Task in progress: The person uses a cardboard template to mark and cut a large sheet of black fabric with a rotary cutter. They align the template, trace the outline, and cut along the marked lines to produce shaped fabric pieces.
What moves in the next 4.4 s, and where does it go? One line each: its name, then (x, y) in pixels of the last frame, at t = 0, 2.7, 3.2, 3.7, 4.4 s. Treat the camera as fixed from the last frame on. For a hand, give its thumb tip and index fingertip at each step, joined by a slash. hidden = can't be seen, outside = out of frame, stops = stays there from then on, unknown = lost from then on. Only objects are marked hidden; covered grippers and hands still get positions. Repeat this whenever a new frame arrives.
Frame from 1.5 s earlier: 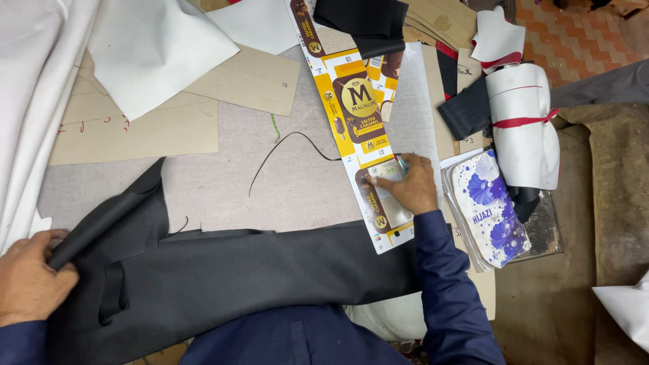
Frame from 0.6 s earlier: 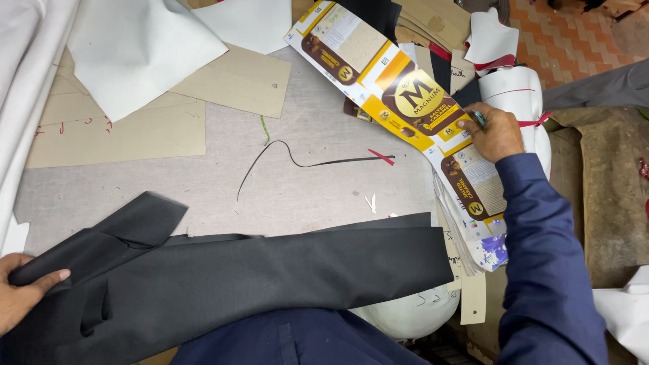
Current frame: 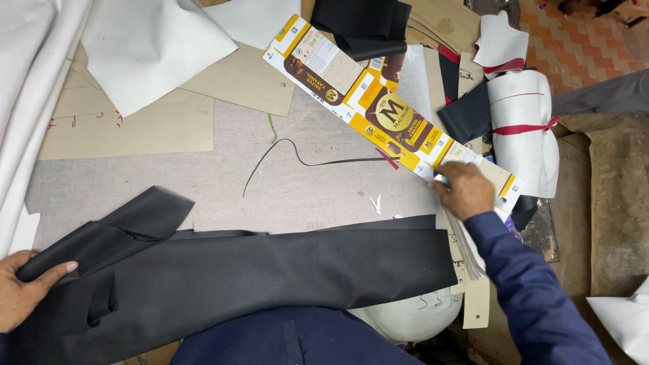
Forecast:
Magnum-printed cardboard template: (390, 120) (394, 123) (394, 123) (394, 123) (405, 115)
large black fabric sheet: (198, 279) (169, 254) (147, 263) (167, 236) (144, 254)
teal cutter: (440, 178) (423, 190) (406, 176) (360, 217) (466, 132)
right hand: (429, 188)/(435, 173) (408, 190)/(414, 188) (401, 176)/(408, 174) (356, 213)/(363, 199) (454, 142)/(467, 133)

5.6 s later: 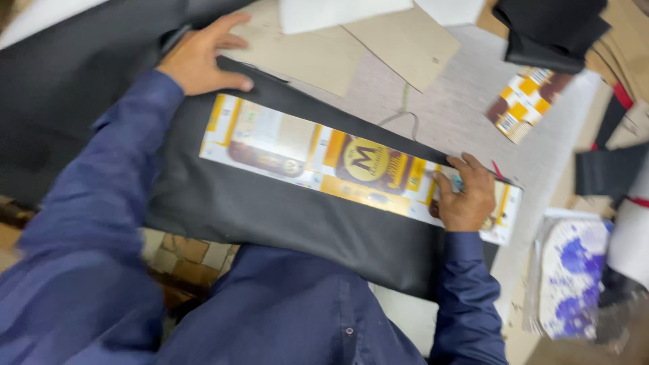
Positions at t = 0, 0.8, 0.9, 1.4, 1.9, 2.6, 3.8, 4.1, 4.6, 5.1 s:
Magnum-printed cardboard template: (363, 168) (344, 171) (345, 172) (340, 169) (342, 170) (340, 166) (353, 159) (350, 159) (367, 158) (364, 154)
large black fabric sheet: (203, 162) (231, 202) (231, 201) (224, 197) (229, 193) stops
teal cutter: (456, 182) (502, 258) (493, 257) (475, 259) (485, 258) (605, 235) (491, 257) (490, 259) (491, 253) (490, 251)
thin black fabric strip: (411, 115) (411, 115) (411, 115) (411, 115) (411, 115) (585, 149) hidden hidden hidden hidden
left hand: (247, 89)/(247, 19) (265, 82)/(257, 78) (265, 85)/(256, 88) (267, 77)/(258, 75) (274, 110)/(273, 87) (305, 193)/(320, 139) (320, 185)/(332, 131) (319, 186)/(330, 131) (258, 148)/(252, 97) (231, 106)/(206, 27)
right hand: (438, 180)/(449, 168) (485, 243)/(506, 246) (474, 243)/(505, 241) (453, 245)/(483, 245) (465, 243)/(489, 246) (583, 223)/(579, 220) (486, 247)/(498, 234) (486, 250)/(498, 237) (487, 244)/(493, 235) (484, 241)/(490, 233)

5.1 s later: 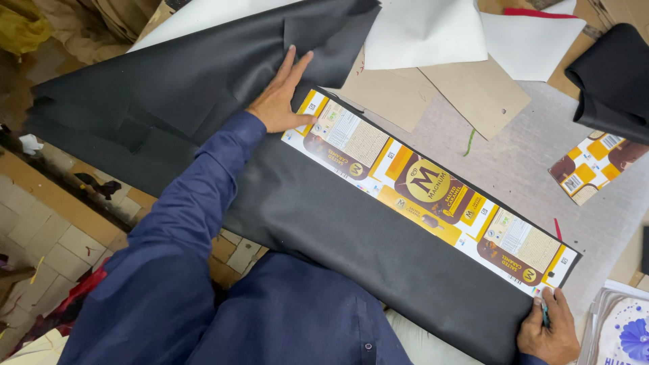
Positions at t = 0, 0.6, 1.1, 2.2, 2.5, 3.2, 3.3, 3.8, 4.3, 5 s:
Magnum-printed cardboard template: (426, 190) (424, 188) (426, 188) (379, 163) (390, 159) (408, 173) (410, 181) (415, 192) (426, 201) (412, 194)
large black fabric sheet: (274, 167) (274, 167) (274, 167) (265, 128) (265, 130) (280, 197) stops
teal cutter: (545, 314) (543, 313) (549, 281) (336, 84) (349, 53) (503, 237) (532, 283) (530, 303) outside (590, 290)
purple floral notebook: (624, 335) (624, 335) (624, 335) (624, 335) (624, 335) (624, 335) (624, 335) (624, 335) outside (639, 362)
left hand: (315, 124)/(312, 53) (327, 146)/(343, 114) (330, 175)/(351, 126) (328, 167)/(336, 116) (326, 168)/(338, 110) (321, 172)/(343, 111) (321, 174)/(342, 112) (319, 180)/(339, 118) (382, 193)/(394, 151) (526, 295)/(569, 276)
right hand: (538, 302)/(546, 295) (539, 303)/(547, 293) (531, 260)/(539, 256) (331, 87)/(332, 81) (336, 56)/(339, 59) (489, 218)/(502, 217) (516, 260)/(533, 257) (523, 287)/(545, 283) (584, 354)/(610, 356) (583, 288)/(604, 277)

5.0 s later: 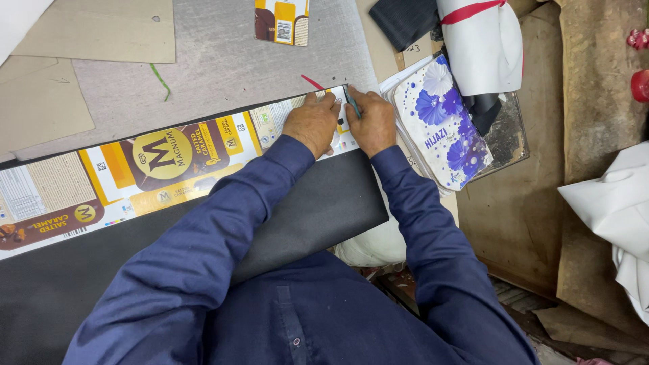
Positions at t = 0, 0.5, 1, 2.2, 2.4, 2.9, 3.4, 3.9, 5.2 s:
Magnum-printed cardboard template: (162, 167) (162, 169) (179, 153) (167, 155) (164, 154) (181, 153) (229, 135) (183, 150) (170, 158)
large black fabric sheet: (76, 289) (76, 289) (76, 289) (82, 265) (75, 266) (86, 271) (42, 279) (30, 282) (52, 286)
teal cutter: (353, 103) (367, 167) (342, 153) (359, 139) (364, 136) (385, 136) (357, 131) (347, 133) (323, 140)
left hand: (326, 151)/(336, 105) (326, 150)/(335, 100) (191, 169)/(181, 152) (7, 229)/outside (4, 231)/outside (34, 229)/outside outside outside (41, 233)/outside
right hand: (348, 107)/(350, 84) (364, 163)/(362, 148) (325, 152)/(336, 129) (343, 144)/(365, 145) (348, 137)/(365, 141) (374, 132)/(385, 142) (339, 149)/(353, 121) (327, 151)/(340, 121) (302, 151)/(316, 124)

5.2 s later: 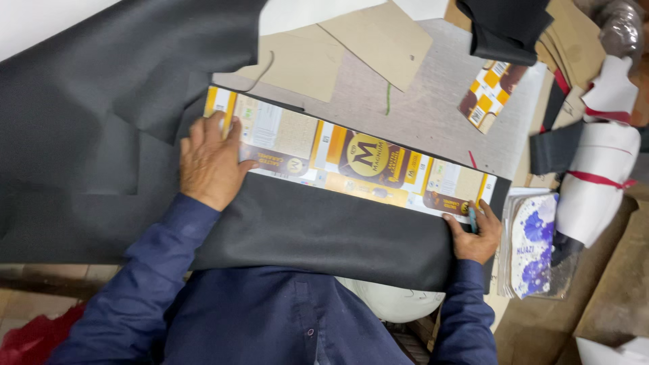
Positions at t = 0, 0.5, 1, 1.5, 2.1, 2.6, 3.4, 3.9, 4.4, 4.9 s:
Magnum-printed cardboard template: (357, 162) (329, 154) (337, 146) (343, 148) (334, 146) (349, 146) (363, 159) (357, 167) (358, 166) (351, 166)
large black fabric sheet: (228, 208) (156, 185) (144, 176) (144, 176) (159, 160) (265, 221) stops
teal cutter: (473, 218) (230, 29) (232, 64) (240, 34) outside hidden hidden hidden (430, 162) (510, 190)
left hand: (255, 167)/(238, 122) (280, 159)/(247, 115) (282, 154)/(244, 112) (291, 155)/(254, 119) (282, 158)/(232, 105) (294, 167)/(238, 104) (303, 172)/(239, 113) (299, 176)/(239, 120) (300, 178)/(240, 120) (296, 177)/(235, 124)
right hand: (447, 214)/(473, 204) (225, 50)/(203, 20) (238, 70)/(229, 63) (207, 129)/(181, 132) (226, 53)/(208, 50) (234, 86)/(230, 81) (406, 146)/(406, 145) (483, 173)/(482, 174) (420, 158)/(422, 153) (471, 175)/(470, 171)

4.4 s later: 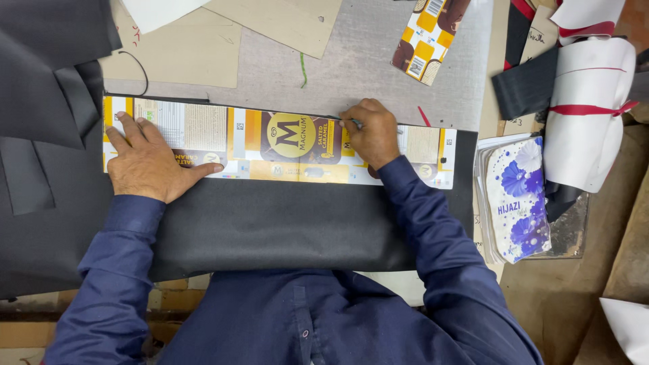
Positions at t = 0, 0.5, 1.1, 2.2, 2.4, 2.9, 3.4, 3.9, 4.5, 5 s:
Magnum-printed cardboard template: (286, 145) (283, 147) (282, 147) (321, 40) (321, 36) (370, 72) (298, 154) (271, 155) (280, 151) (282, 146)
large black fabric sheet: (177, 223) (177, 223) (177, 223) (162, 185) (138, 179) (132, 185) (122, 213) (152, 231) (152, 231) (118, 216)
teal cutter: (357, 124) (462, 137) (450, 168) (463, 143) (474, 137) (497, 203) (477, 178) (444, 183) (441, 188) (440, 179)
left hand: (218, 170)/(138, 121) (216, 169)/(136, 127) (174, 174)/(117, 131) (139, 136)/(128, 93) (142, 130)/(126, 85) (82, 125)/(44, 73) (116, 168)/(92, 88) (118, 156)/(112, 96) (131, 179)/(126, 96) (99, 178)/(58, 63)
right hand: (345, 122)/(344, 116) (415, 130)/(412, 126) (432, 165)/(464, 162) (428, 150)/(463, 128) (450, 129)/(462, 122) (502, 169)/(504, 170) (457, 174)/(463, 168) (431, 177)/(450, 168) (430, 184)/(450, 174) (422, 185)/(439, 175)

